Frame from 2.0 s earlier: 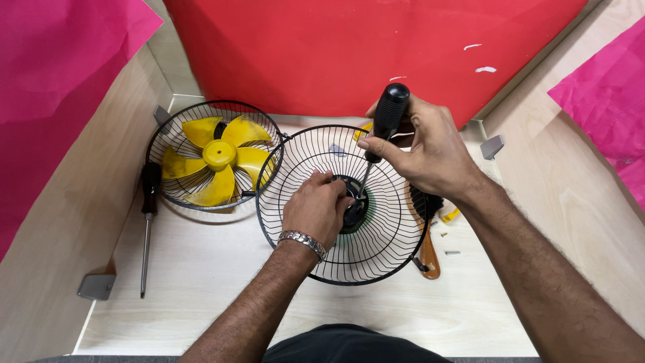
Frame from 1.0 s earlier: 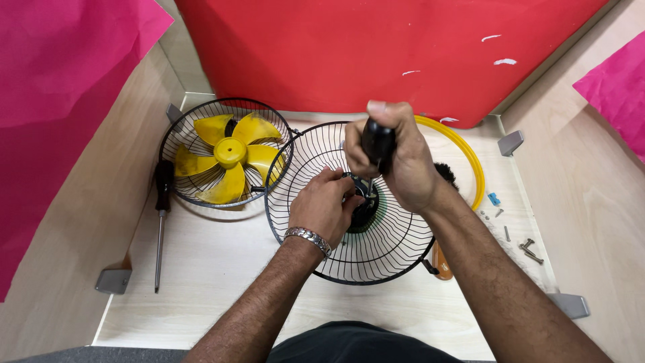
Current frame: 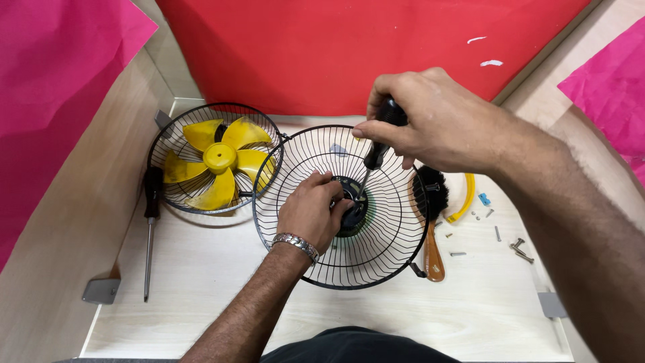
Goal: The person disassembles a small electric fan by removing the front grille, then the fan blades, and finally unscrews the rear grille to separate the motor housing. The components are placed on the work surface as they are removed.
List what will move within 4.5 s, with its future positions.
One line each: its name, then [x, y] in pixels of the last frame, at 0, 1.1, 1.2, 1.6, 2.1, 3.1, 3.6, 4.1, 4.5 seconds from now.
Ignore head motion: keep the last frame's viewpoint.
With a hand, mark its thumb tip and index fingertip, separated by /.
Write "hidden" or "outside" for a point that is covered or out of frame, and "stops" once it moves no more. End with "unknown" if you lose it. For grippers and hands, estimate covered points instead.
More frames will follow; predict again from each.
left hand: [347, 204]/[340, 198] [347, 207]/[339, 197] [347, 207]/[339, 197] [346, 205]/[338, 197] [346, 208]/[337, 198] [349, 207]/[340, 195] [349, 206]/[340, 194] [349, 206]/[339, 196] [389, 180]/[363, 118]
right hand: [354, 131]/[384, 124] [371, 169]/[353, 149] [366, 164]/[375, 143] [370, 157]/[396, 142] [373, 150]/[429, 142] [377, 151]/[424, 147] [368, 181]/[395, 152] [395, 163]/[381, 140] [342, 96]/[338, 77]

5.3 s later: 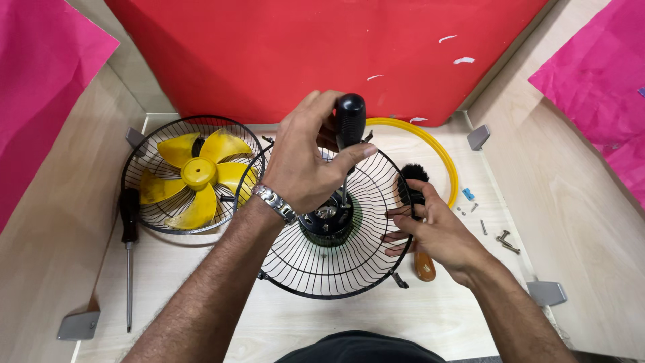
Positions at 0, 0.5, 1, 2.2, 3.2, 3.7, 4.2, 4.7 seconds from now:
black-handled screwdriver: [348, 143] [359, 146] [349, 147] [346, 158] [347, 152] [362, 161] [367, 148] [373, 154]
left hand: [377, 149]/[354, 113] [402, 147]/[392, 138] [387, 143]/[354, 141] [372, 118]/[332, 127] [375, 116]/[352, 125] [377, 108]/[395, 136] [392, 131]/[363, 136] [385, 103]/[400, 136]
right hand: [393, 211]/[406, 185] [395, 212]/[415, 187] [395, 210]/[399, 196] stops

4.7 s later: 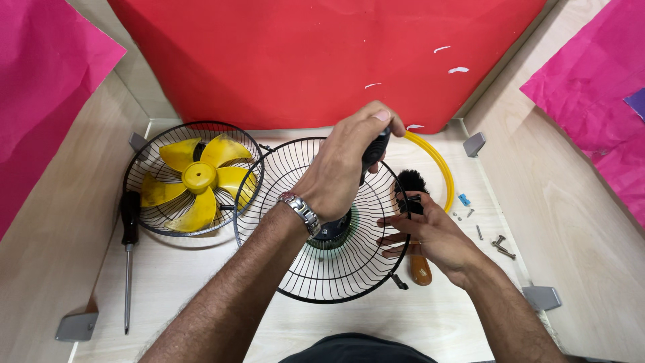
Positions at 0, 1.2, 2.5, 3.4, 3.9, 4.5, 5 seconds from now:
black-handled screwdriver: [371, 157] [375, 156] [337, 157] [384, 153] [367, 143] [378, 152] [360, 167]
left hand: [382, 108]/[397, 139] [407, 158]/[363, 148] [383, 101]/[379, 132] [424, 157]/[376, 157] [410, 128]/[382, 139] [417, 158]/[375, 136] [384, 118]/[389, 150]
right hand: [391, 213]/[394, 202] [392, 210]/[395, 199] [394, 211]/[396, 200] [397, 209]/[400, 199] [384, 201]/[389, 186] [393, 198]/[390, 184] [388, 200]/[389, 188]

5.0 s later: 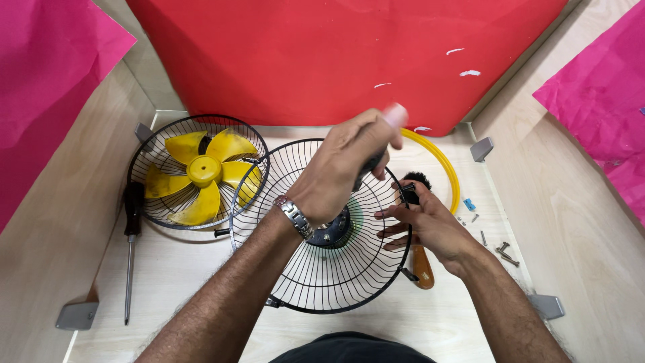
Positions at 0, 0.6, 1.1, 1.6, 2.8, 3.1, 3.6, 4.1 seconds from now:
black-handled screwdriver: [367, 167] [342, 146] [363, 166] [374, 143] [362, 154] [350, 145] [347, 161] [346, 159]
left hand: [393, 119]/[397, 152] [381, 130]/[373, 139] [383, 116]/[398, 147] [406, 132]/[402, 131] [404, 143]/[367, 143] [400, 133]/[370, 149] [363, 104]/[363, 135] [362, 103]/[363, 132]

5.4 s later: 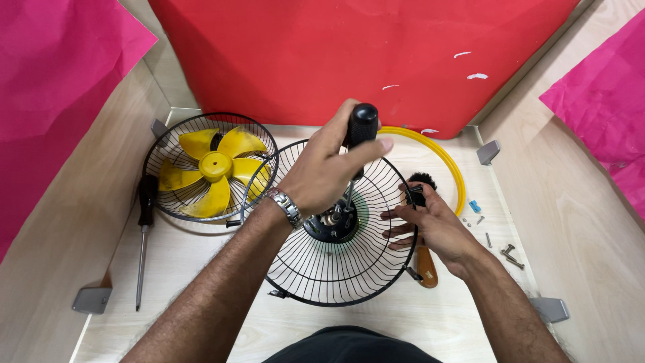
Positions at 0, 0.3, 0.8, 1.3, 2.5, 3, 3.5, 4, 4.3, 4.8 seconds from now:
black-handled screwdriver: [358, 151] [351, 153] [352, 151] [356, 158] [339, 157] [344, 160] [322, 168] [308, 166] [270, 159] [206, 159]
black wire rear grille with clips: [332, 220] [330, 220] [328, 223] [329, 218] [330, 217] [331, 217] [329, 217] [330, 217] [329, 218] [355, 182]
left hand: [387, 142]/[367, 145] [391, 162]/[359, 143] [391, 150]/[362, 141] [362, 113]/[381, 134] [355, 109]/[333, 120] [355, 131]/[353, 129] [357, 158]/[312, 157] [325, 157]/[312, 154] [256, 131]/[250, 138] [144, 135]/[153, 148]
right hand: [399, 204]/[398, 196] [398, 194]/[399, 194] [386, 168]/[384, 142] [404, 216]/[404, 215] [402, 216]/[401, 221] [403, 217]/[401, 220] [401, 217]/[400, 220] [402, 219]/[404, 216] [405, 213]/[401, 213] [436, 203]/[424, 199]

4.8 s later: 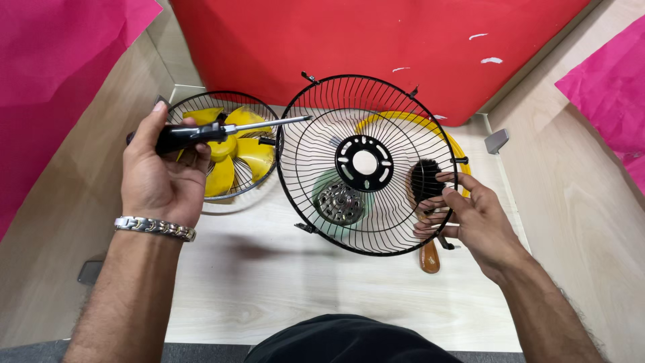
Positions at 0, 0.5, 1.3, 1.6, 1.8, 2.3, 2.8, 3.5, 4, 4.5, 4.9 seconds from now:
black-handled screwdriver: [217, 132] [216, 211] [246, 231] [248, 228] [229, 219] [221, 225] [232, 243] [203, 239] [188, 249] [314, 191] [313, 196]
black wire rear grille with clips: [366, 163] [373, 146] [317, 111] [334, 103] [339, 117] [325, 148] [313, 139] [216, 139] [220, 134] stops
mint green motor housing: [340, 204] [340, 204] [340, 204] [340, 204] [340, 204] [340, 204] [340, 204] [340, 204] [340, 204] [344, 192] [341, 191]
left hand: [155, 104]/[164, 118] [218, 136]/[222, 153] [266, 166]/[268, 179] [281, 163]/[283, 178] [231, 128]/[253, 150] [243, 165]/[251, 160] [242, 182]/[244, 183] [197, 184]/[188, 189] [199, 192]/[165, 199] [331, 222]/[329, 171] [338, 233]/[329, 186]
right hand: [448, 187]/[435, 183] [459, 173]/[446, 165] [430, 146]/[395, 153] [414, 149]/[399, 140] [434, 139]/[412, 133] [439, 122]/[399, 136] [403, 147]/[370, 156] [387, 186]/[375, 191] [364, 205]/[359, 207] [340, 242]/[343, 220] [341, 248]/[354, 229]

